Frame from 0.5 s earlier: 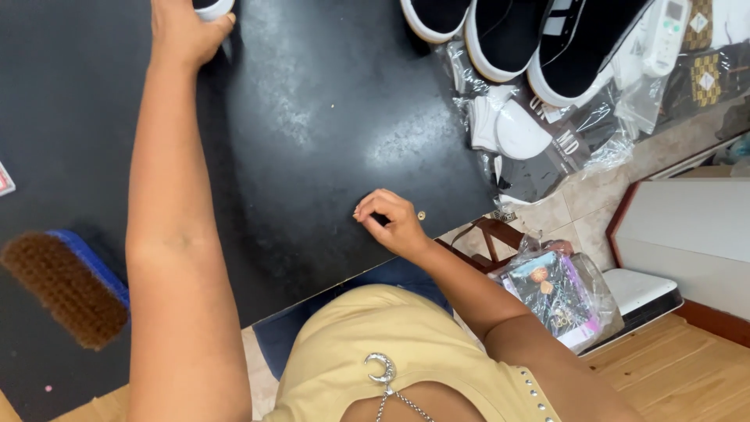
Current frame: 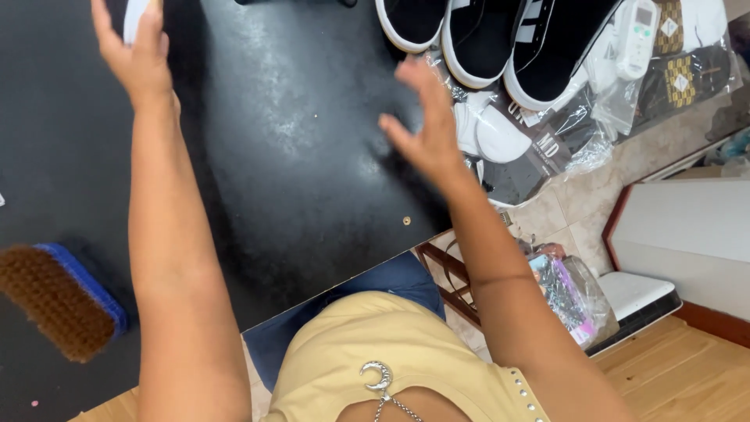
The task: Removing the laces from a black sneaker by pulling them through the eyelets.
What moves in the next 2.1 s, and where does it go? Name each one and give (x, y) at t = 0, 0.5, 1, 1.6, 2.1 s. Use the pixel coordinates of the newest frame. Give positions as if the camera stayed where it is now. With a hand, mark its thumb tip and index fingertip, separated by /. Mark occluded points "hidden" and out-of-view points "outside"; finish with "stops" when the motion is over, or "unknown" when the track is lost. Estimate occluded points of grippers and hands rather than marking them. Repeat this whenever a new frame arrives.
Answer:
black sneaker with white stripes: (136, 18) (189, 67) (365, 45) (372, 53) (477, 45)
black sneaker with white stripes: (482, 35) (482, 35) (482, 35) (525, 27) (723, 95)
left hand: (158, 12)/outside (207, 176)/(154, 136) (367, 88)/(315, 10) (385, 80)/(348, 11) (488, 67)/(466, 10)
right hand: (383, 119)/(396, 76) (385, 24)/outside unknown

